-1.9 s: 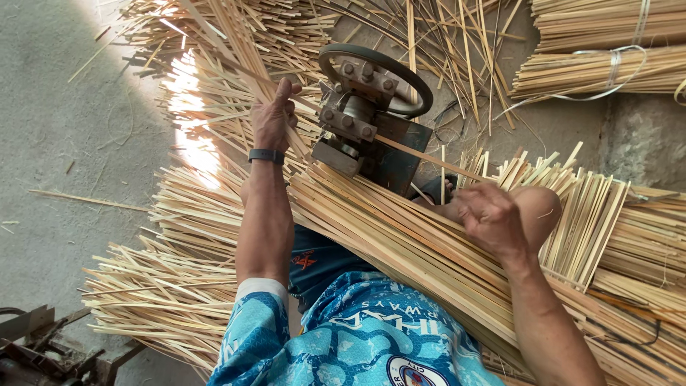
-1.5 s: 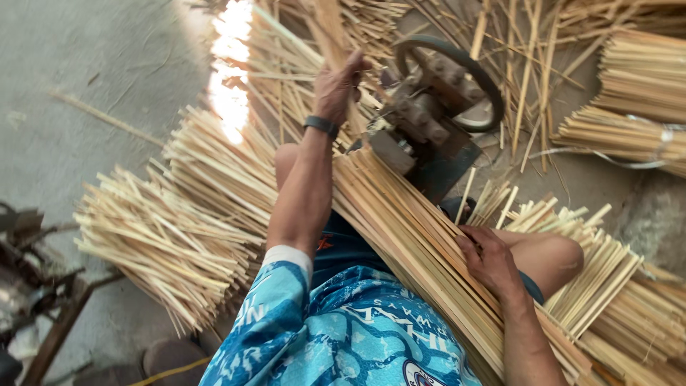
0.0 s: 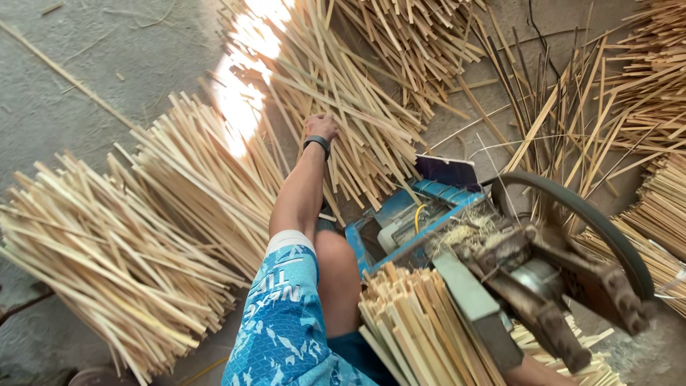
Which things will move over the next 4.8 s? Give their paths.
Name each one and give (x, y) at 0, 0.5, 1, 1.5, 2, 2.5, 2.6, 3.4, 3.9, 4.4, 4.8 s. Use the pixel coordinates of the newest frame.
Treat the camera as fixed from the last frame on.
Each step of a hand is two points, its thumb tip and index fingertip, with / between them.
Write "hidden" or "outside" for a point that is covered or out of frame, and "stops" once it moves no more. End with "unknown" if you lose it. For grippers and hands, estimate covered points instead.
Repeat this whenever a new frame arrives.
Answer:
large bundle of bamboo strips: (429, 338) (429, 338) (429, 338) (429, 338) (429, 338) (429, 338) (429, 338) (441, 337) (456, 364) outside outside
thin bamboo strip: hidden hidden outside outside outside (413, 301) (390, 307) hidden hidden hidden hidden
left hand: (333, 108)/(335, 113) (325, 108)/(321, 115) (306, 60)/(296, 53) (499, 286)/(500, 270) outside (411, 320)/(427, 308) (388, 327)/(402, 313) (383, 204)/(350, 183) (417, 258)/(397, 221) (450, 300)/(410, 265) (454, 341)/(419, 271)

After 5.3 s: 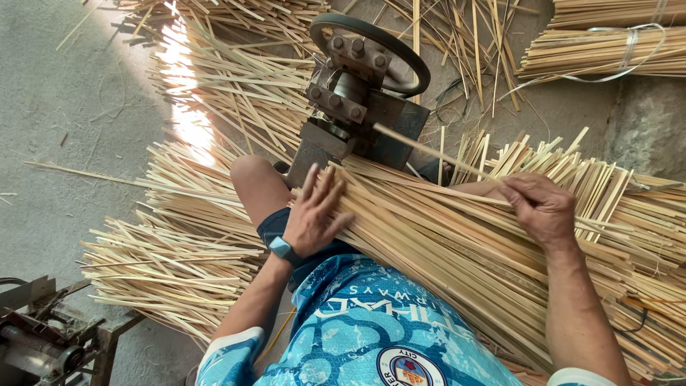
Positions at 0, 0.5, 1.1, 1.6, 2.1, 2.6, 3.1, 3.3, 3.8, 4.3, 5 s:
fanned bunch of split bamboo strips: hidden hidden (212, 51) (221, 41) (211, 42) (186, 36) (232, 34) (222, 36) (188, 44) (237, 27) (205, 29)
single bamboo strip: (493, 179) (408, 136) hidden hidden hidden hidden hidden hidden hidden hidden hidden
single bamboo strip: hidden hidden (499, 175) (395, 123) hidden hidden hidden hidden hidden hidden hidden
single bamboo strip: hidden hidden hidden hidden (484, 199) (490, 192) (419, 137) (386, 124) hidden hidden hidden
single bamboo strip: hidden hidden hidden hidden hidden hidden hidden hidden (486, 168) (403, 128) hidden
left hand: (349, 215)/(341, 180) (272, 98)/(266, 91) (236, 59)/(242, 55) (257, 51)/(269, 58) (242, 53)/(256, 55) (212, 57)/(231, 55) (266, 58)/(273, 68) (258, 52)/(270, 60) (213, 58)/(235, 60) (266, 56)/(276, 68) (228, 56)/(248, 60)
right hand: (500, 190)/(501, 188) (457, 170)/(465, 157) (511, 182)/(514, 179) (452, 187)/(458, 179) (488, 208)/(484, 202) (497, 199)/(498, 194) (457, 170)/(472, 149) (469, 185)/(483, 171) (491, 174)/(491, 173) (457, 185)/(459, 179) (468, 168)/(466, 162)

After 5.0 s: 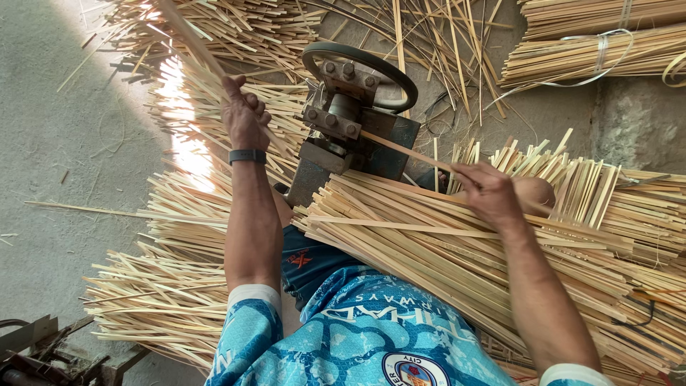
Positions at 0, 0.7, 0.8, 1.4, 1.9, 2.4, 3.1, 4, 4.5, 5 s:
fanned bunch of split bamboo strips: (206, 56) (227, 50) (224, 51) (227, 56) (231, 53) (232, 65) (189, 58) (226, 56) (207, 64) (219, 59)
single bamboo strip: hidden hidden (479, 204) (458, 178) hidden hidden hidden hidden hidden hidden
single bamboo strip: hidden hidden hidden hidden (477, 179) (396, 143) hidden hidden hidden hidden
single bamboo strip: hidden hidden hidden hidden hidden hidden hidden (468, 236) (490, 181) (450, 168)
left hand: (227, 79)/(245, 82) (252, 75)/(266, 81) (244, 75)/(260, 80) (260, 83)/(264, 87) (269, 82)/(270, 85) (261, 82)/(267, 90) (204, 61)/(226, 64) (253, 69)/(261, 78) (234, 77)/(244, 84) (259, 84)/(260, 86)
right hand: (458, 177)/(456, 171) (476, 207)/(478, 205) (477, 205)/(479, 202) (470, 188)/(467, 183) (484, 187)/(487, 179) (466, 194)/(475, 176) (515, 199)/(516, 196) (464, 240)/(465, 233) (499, 187)/(504, 180) (453, 186)/(455, 173)

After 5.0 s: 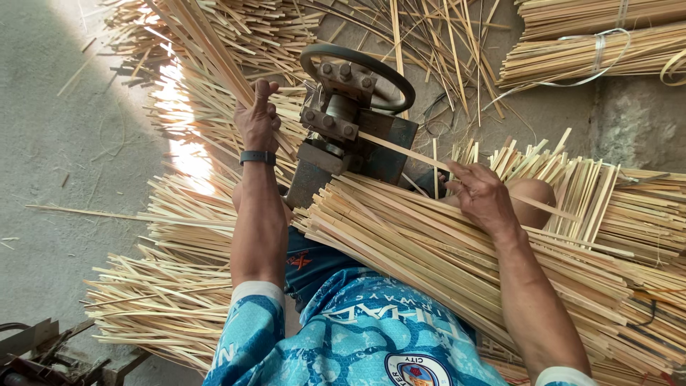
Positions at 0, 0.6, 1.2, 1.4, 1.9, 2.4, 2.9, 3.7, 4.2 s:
fanned bunch of split bamboo strips: (220, 59) (214, 56) (213, 63) (225, 60) (218, 64) (198, 66) (227, 58) (207, 62) (212, 60)
single bamboo strip: hidden hidden (483, 184) (410, 151) hidden hidden hidden hidden hidden
single bamboo strip: hidden hidden hidden hidden (483, 219) (493, 189) (380, 141) hidden hidden
left hand: (260, 84)/(260, 86) (246, 77)/(256, 85) (247, 85)/(251, 90) (263, 84)/(268, 90) (250, 80)/(259, 89) (233, 85)/(244, 94) (266, 79)/(268, 84) (251, 88)/(250, 86) (256, 82)/(257, 87)
right hand: (454, 186)/(455, 173) (472, 220)/(473, 215) (478, 185)/(482, 178) (445, 201)/(453, 185) (477, 222)/(475, 216) (471, 180)/(474, 176) (469, 206)/(478, 201) (454, 175)/(456, 164) (486, 214)/(487, 208)

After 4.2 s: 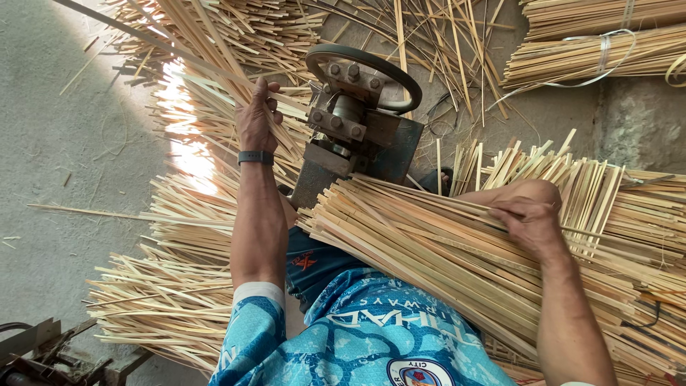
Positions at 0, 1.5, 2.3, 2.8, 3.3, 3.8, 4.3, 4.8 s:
fanned bunch of split bamboo strips: (214, 59) (207, 57) (213, 53) (184, 65) (213, 59) (209, 57) (205, 59) (214, 54)
single bamboo strip: hidden hidden (502, 197) (486, 172) (443, 162) hidden hidden hidden
single bamboo strip: hidden hidden hidden hidden hidden hidden (486, 177) (454, 165)
left hand: (259, 81)/(259, 86) (243, 79)/(248, 86) (259, 81)/(258, 82) (236, 94)/(242, 100) (272, 91)/(268, 88) (254, 76)/(257, 78) (258, 92)/(252, 87) (271, 90)/(264, 85)
right hand: (490, 215)/(491, 209) (502, 187)/(504, 184) (488, 196)/(491, 193) (484, 174)/(485, 172) (476, 192)/(489, 176) (485, 217)/(484, 201) (481, 174)/(483, 179) (450, 171)/(451, 161)

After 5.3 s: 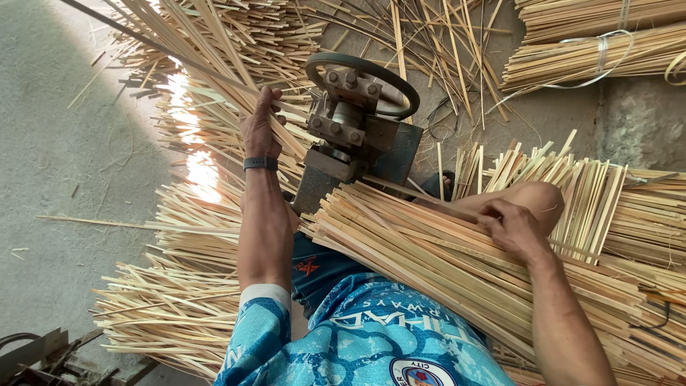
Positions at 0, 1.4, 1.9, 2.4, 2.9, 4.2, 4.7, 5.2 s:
fanned bunch of split bamboo strips: (220, 66) (199, 74) (206, 81) (213, 73) (170, 71) (210, 69) (216, 68) (185, 77)
single bamboo strip: (482, 218) (502, 213) (493, 187) (381, 148) hidden hidden hidden hidden
single bamboo strip: hidden hidden hidden hidden hidden hidden (483, 223) (512, 194)
left hand: (265, 92)/(266, 92) (241, 92)/(248, 97) (257, 109)/(249, 107) (264, 96)/(269, 96) (218, 89)/(228, 96) (261, 101)/(252, 93) (264, 94)/(267, 93) (238, 96)/(239, 101)
right hand: (479, 222)/(480, 216) (502, 208)/(502, 206) (475, 183)/(480, 187) (472, 217)/(479, 206) (478, 184)/(485, 176) (455, 181)/(455, 172) (475, 223)/(476, 220) (493, 190)/(495, 185)

